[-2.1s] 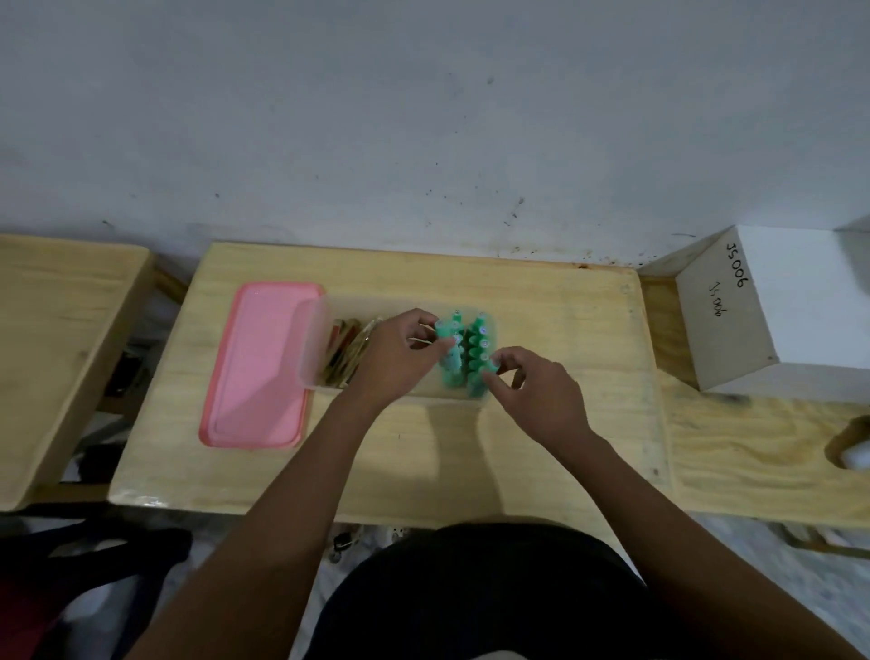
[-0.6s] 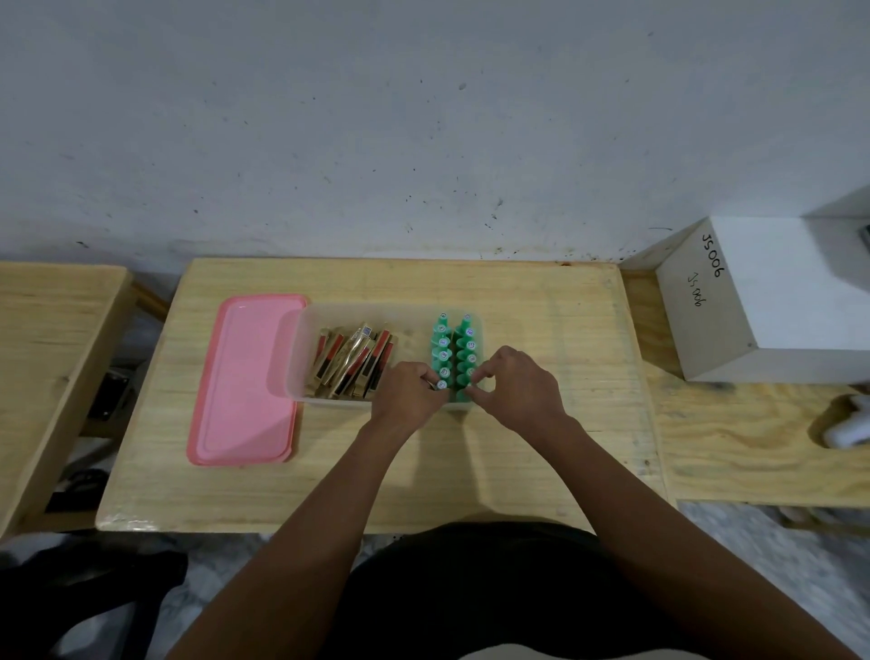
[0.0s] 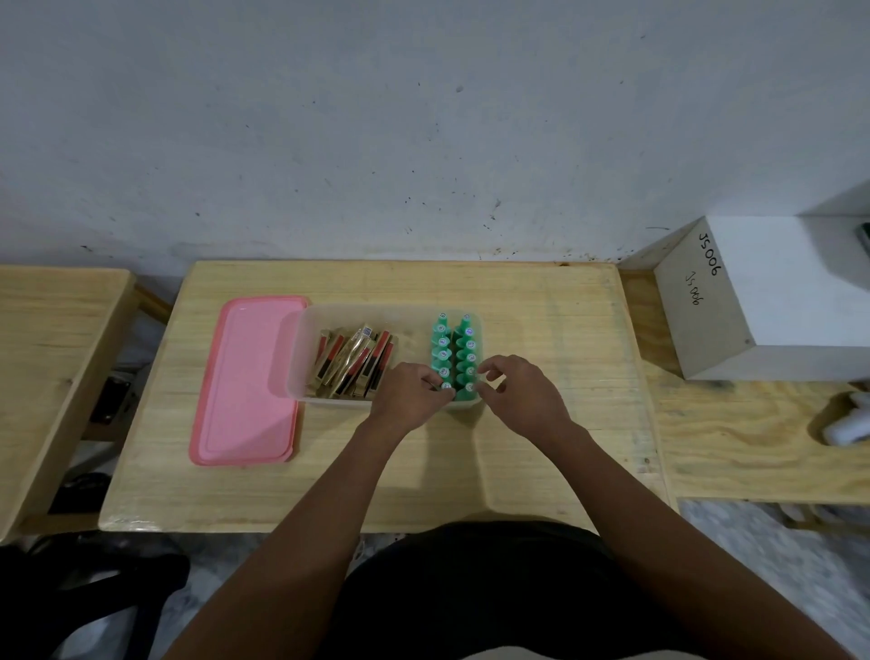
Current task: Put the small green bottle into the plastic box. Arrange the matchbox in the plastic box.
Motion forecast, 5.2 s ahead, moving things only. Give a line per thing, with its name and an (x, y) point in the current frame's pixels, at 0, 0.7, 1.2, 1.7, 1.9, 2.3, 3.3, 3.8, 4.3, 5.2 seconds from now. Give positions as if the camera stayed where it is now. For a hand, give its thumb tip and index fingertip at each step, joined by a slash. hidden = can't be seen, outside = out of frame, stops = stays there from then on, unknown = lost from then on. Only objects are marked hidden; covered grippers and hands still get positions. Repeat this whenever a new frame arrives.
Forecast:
slim gold, red and black matchbox: hidden hidden hidden hidden hidden hidden (328, 356) (308, 349) (324, 360) (323, 367)
left hand: (455, 388)/(442, 381) (333, 338)/(323, 328) (289, 360)/(293, 372) (291, 360)/(296, 372) (292, 359)/(298, 366) stops
right hand: (475, 383)/(476, 371) (421, 359)/(416, 349) (327, 362)/(332, 384) (312, 365)/(326, 373) (311, 371)/(319, 378) (316, 365)/(313, 371) (346, 357)/(341, 349) (331, 343)/(332, 342) (327, 332)/(348, 341) (318, 333)/(344, 357)

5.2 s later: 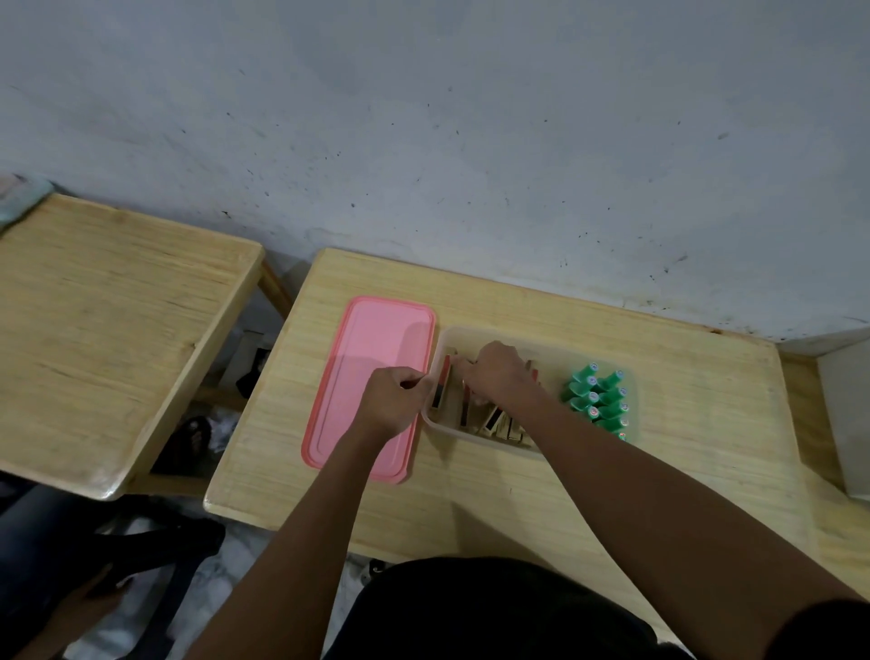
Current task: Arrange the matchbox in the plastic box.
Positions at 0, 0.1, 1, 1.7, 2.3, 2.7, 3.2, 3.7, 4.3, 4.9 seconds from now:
slim gold, red and black matchbox: hidden hidden hidden (478, 385) (470, 364) (484, 372) (474, 376) (481, 373) (452, 383) (453, 387)
right hand: (452, 354)/(474, 385) (458, 355)/(472, 388) (473, 378)/(467, 374) (474, 394)/(480, 369) (475, 373)/(475, 377) (481, 386)/(491, 383) (477, 386)/(484, 366) (481, 381)/(485, 383) (459, 384)/(459, 403) (484, 381)/(499, 394)

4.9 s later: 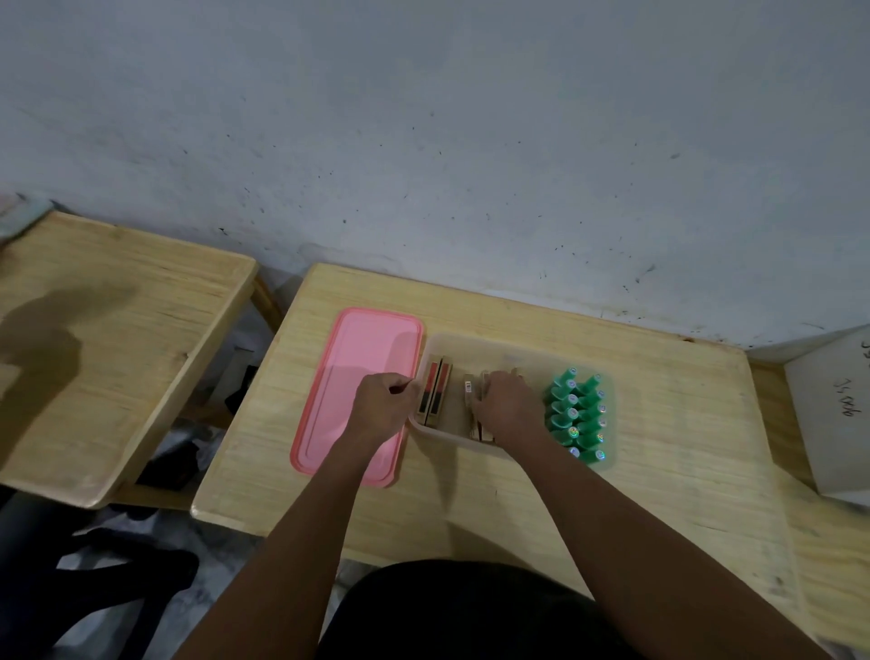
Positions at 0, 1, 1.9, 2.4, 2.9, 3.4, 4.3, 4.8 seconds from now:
slim gold, red and black matchbox: (472, 403) (473, 392) (481, 381) (481, 383) (490, 388) (476, 390) (449, 392) (448, 394)
right hand: (470, 386)/(485, 399) (465, 382)/(483, 403) (467, 391)/(478, 388) (469, 368)/(468, 394) (488, 370)/(471, 379) (475, 368)/(470, 392) (459, 379)/(457, 350) (451, 380)/(454, 351)

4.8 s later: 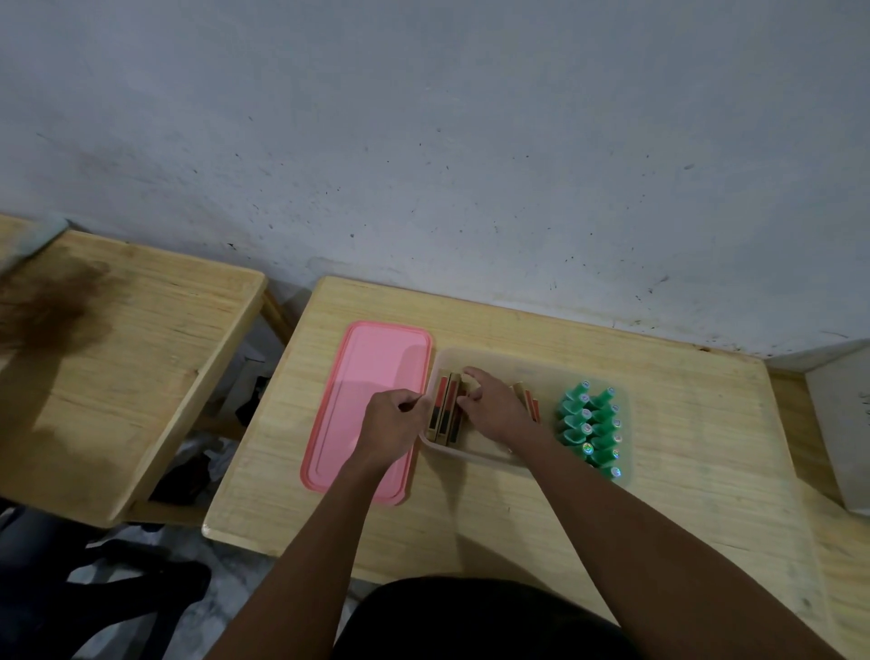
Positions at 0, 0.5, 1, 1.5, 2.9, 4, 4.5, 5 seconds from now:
slim gold, red and black matchbox: hidden (499, 403) (484, 399) (484, 395) (459, 412) stops
slim gold, red and black matchbox: hidden hidden hidden hidden hidden (516, 403) (499, 406) (493, 406)
right hand: (461, 395)/(464, 364) (499, 417)/(510, 416) (496, 411)/(499, 401) (499, 397)/(489, 399) (456, 408)/(468, 431) (504, 397)/(508, 394) (510, 420)/(516, 411) (498, 408)/(486, 410)

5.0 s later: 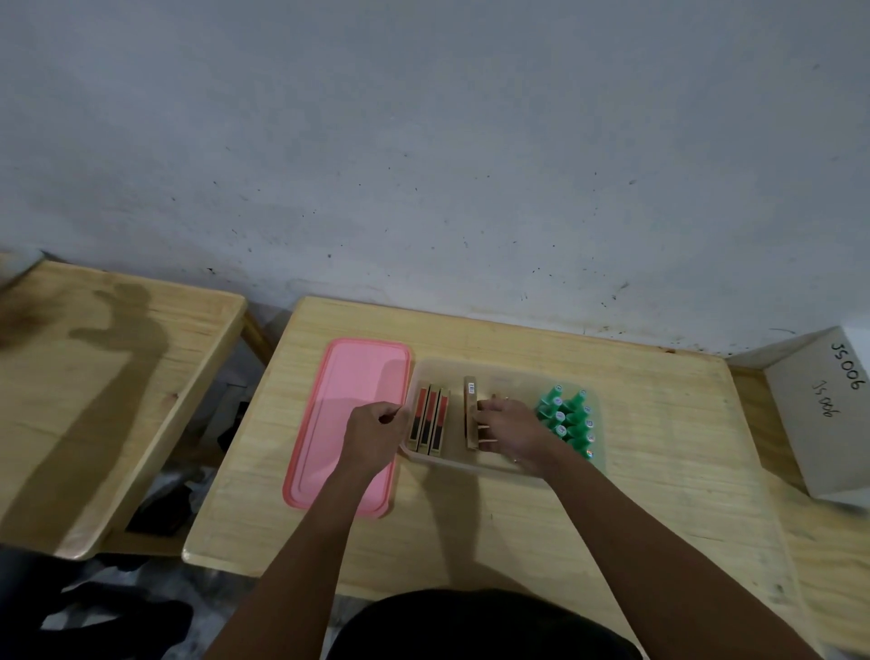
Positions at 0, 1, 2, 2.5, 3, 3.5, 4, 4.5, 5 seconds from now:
slim gold, red and black matchbox: (470, 412) (451, 422) (450, 422) (448, 424) (449, 426) (449, 426) (449, 426) (449, 426) hidden
slim gold, red and black matchbox: hidden (509, 418) (509, 418) (509, 418) (498, 405) (485, 413) (469, 399) (460, 416) (451, 419)
right hand: (476, 415)/(465, 417) (456, 409)/(457, 425) (454, 403)/(462, 381) (441, 401)/(448, 386) (506, 423)/(499, 402) (495, 424)/(498, 418) (458, 404)/(466, 411) (460, 399)/(451, 426) (454, 413)/(453, 409)

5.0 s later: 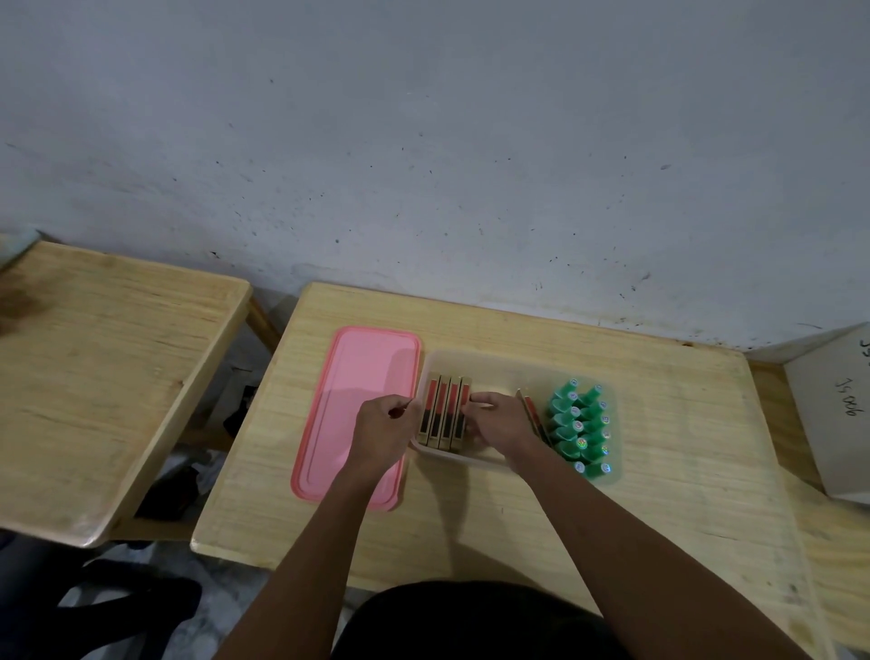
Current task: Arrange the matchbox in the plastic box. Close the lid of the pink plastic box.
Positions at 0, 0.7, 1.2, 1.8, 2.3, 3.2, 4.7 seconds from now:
slim gold, red and black matchbox: (534, 418) hidden hidden (485, 408) (472, 417) stops
left hand: (414, 401)/(422, 410) (417, 403)/(425, 411) (415, 403)/(421, 420) (416, 402)/(423, 414) (414, 403)/(421, 418) (415, 401)/(419, 403) (314, 420)/(321, 416)
right hand: (465, 406)/(464, 401) (483, 403)/(486, 388) (511, 416)/(509, 391) (483, 405)/(486, 415) (477, 411)/(476, 409) (475, 407)/(475, 394) (445, 452)/(438, 449)

